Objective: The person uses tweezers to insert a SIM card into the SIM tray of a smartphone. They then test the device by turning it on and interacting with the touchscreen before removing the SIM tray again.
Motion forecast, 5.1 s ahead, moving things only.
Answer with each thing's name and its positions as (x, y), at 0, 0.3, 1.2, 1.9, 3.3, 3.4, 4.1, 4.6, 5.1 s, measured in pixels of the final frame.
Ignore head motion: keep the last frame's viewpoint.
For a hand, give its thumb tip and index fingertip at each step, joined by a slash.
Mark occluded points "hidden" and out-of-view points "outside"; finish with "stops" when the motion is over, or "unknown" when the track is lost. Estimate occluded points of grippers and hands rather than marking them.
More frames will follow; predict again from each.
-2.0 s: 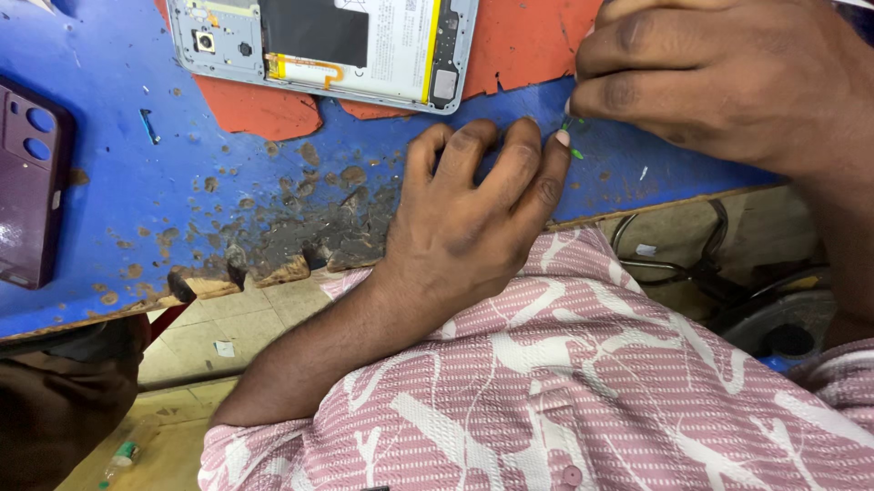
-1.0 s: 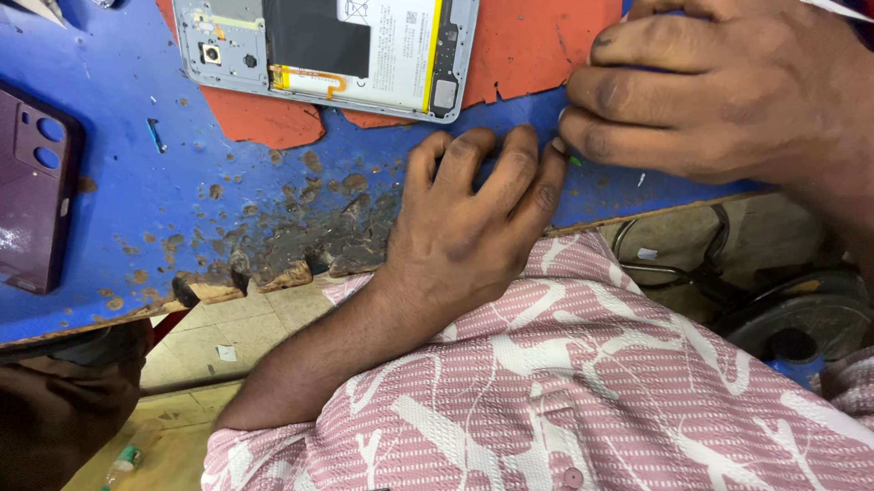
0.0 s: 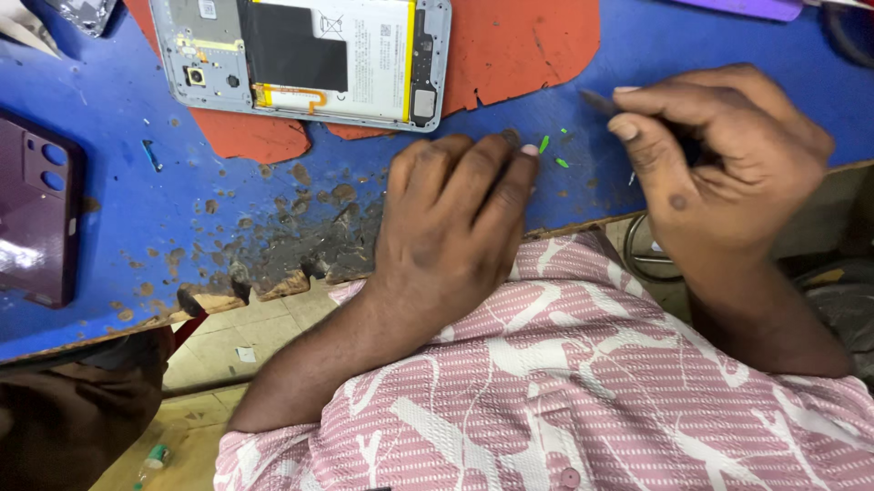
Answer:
steel scalpel blade: (601, 104) (631, 102) (558, 148) (539, 155) (540, 161) (541, 162) (617, 130) (665, 109) (660, 114)
small green plastic sliver: (544, 143) (540, 148) (528, 163) (528, 168) (529, 169) (528, 167) hidden hidden (516, 124)
left hand: (521, 188)/(533, 145) (532, 166)/(537, 131) (510, 166)/(474, 130) (513, 166)/(459, 134) (513, 171)/(455, 133) (511, 171)/(453, 138) (521, 175)/(539, 144) (545, 175)/(562, 135) (541, 205)/(557, 173)
right hand: (624, 120)/(636, 104) (649, 124)/(658, 102) (575, 168)/(591, 136) (549, 169)/(573, 145) (556, 176)/(577, 155) (555, 175)/(576, 154) (745, 104)/(758, 84) (678, 128)/(693, 114) (671, 126)/(684, 111)

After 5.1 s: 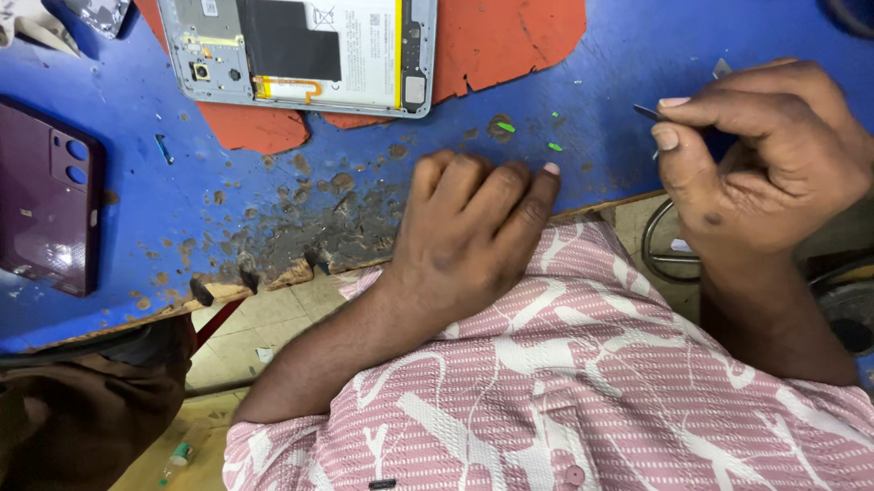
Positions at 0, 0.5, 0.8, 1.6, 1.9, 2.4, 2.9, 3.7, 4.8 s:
steel scalpel blade: (651, 115) (586, 112) (587, 109) (586, 112) (583, 111) (578, 113) (576, 113) (579, 113) (571, 119)
small green plastic sliver: (505, 127) hidden hidden hidden hidden hidden hidden (572, 120) hidden
left hand: (533, 208)/(546, 175) (534, 180)/(544, 142) (535, 184)/(550, 142) (539, 183)/(556, 138) (539, 185)/(555, 137) (535, 183)/(554, 140) (537, 183)/(556, 140) (537, 185)/(557, 142) (543, 187)/(550, 146)
right hand: (663, 127)/(676, 112) (612, 128)/(615, 115) (623, 122)/(615, 106) (613, 117)/(621, 111) (613, 119)/(612, 111) (610, 124)/(610, 113) (603, 126)/(606, 110) (607, 129)/(611, 118) (600, 132)/(601, 120)

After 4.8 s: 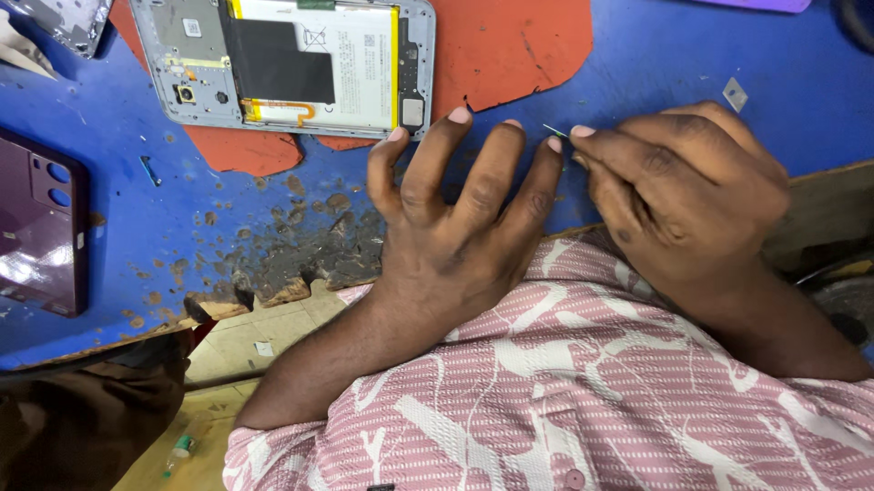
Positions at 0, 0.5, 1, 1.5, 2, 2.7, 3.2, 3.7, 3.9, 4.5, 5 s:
steel scalpel blade: (560, 132) (559, 136) (558, 134) (551, 135) (553, 136) (591, 133) (609, 123) (565, 143) (560, 141) stops
right hand: (590, 145)/(590, 133) (587, 147)/(586, 136) (587, 147)/(586, 133) (580, 152)/(571, 128) (586, 164)/(574, 137) (618, 144)/(617, 129) (636, 135)/(645, 127) (588, 153)/(600, 150) (576, 151)/(588, 141) (579, 145)/(588, 136) (583, 156)/(582, 137)

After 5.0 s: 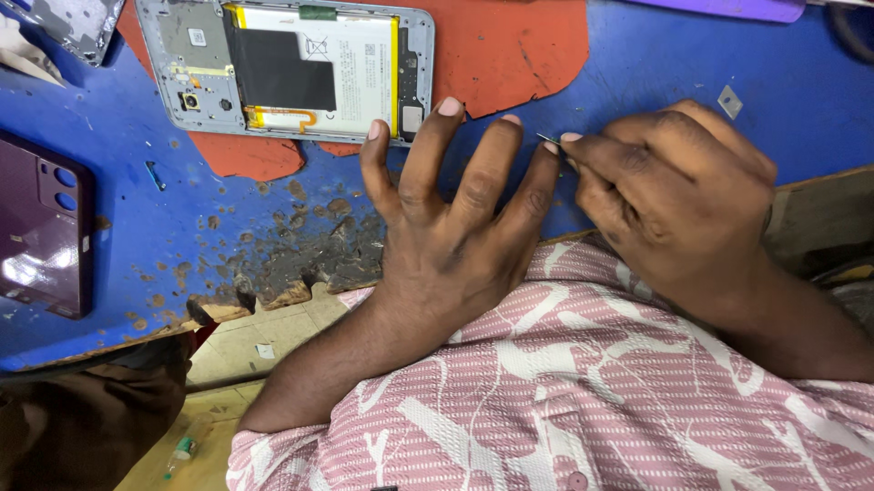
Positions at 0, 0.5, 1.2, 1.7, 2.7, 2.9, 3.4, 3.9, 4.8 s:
steel scalpel blade: (552, 139) (559, 143) (592, 139) (637, 118) (641, 132) stops
metal tweezers: hidden hidden hidden hidden hidden (598, 174) (594, 221) (703, 153) (778, 120)
left hand: (528, 197)/(542, 161) (525, 197)/(535, 163) (525, 199)/(536, 163) (505, 196)/(527, 162) (497, 192)/(487, 188) (504, 200)/(492, 187) (519, 196)/(529, 171) (515, 173)/(538, 128) (534, 155)/(554, 87)
right hand: (577, 157)/(576, 139) (585, 168)/(586, 143) (617, 154)/(624, 144) (664, 135)/(671, 128) (720, 110)/(719, 101) (721, 115)/(706, 111) (662, 240)/(652, 227) (714, 211)/(729, 191) (851, 199)/(847, 166)

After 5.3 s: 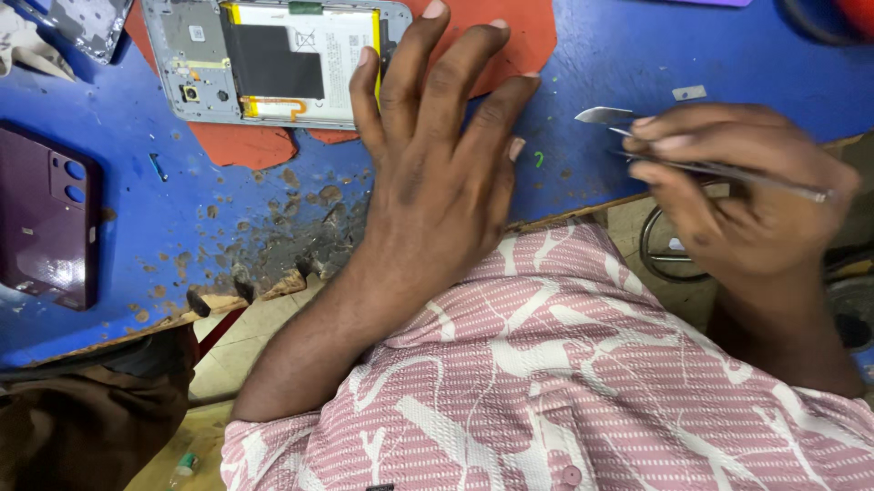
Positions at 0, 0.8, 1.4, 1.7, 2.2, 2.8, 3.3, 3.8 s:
opened light-blue smartphone: (280, 63) (280, 63) (408, 44) (395, 82) (382, 99) (396, 106) (406, 107) (386, 93)
metal tweezers: (724, 169) (627, 79) (543, 1) (525, 38) (442, 245) (438, 216) (588, 248) (550, 140)
left hand: (508, 143)/(523, 86) (274, 186)/(258, 163) (312, 198)/(165, 116) (328, 142)/(248, 83) (327, 129)/(290, 128) (362, 142)/(295, 131) (365, 141)/(304, 134) (342, 128)/(293, 134)
right hand: (638, 159)/(671, 143) (488, 170)/(496, 80) (495, 132)/(482, 27) (489, 152)/(445, 52) (411, 140)/(377, 129) (416, 135)/(431, 140) (449, 125)/(473, 92) (458, 136)/(476, 129)

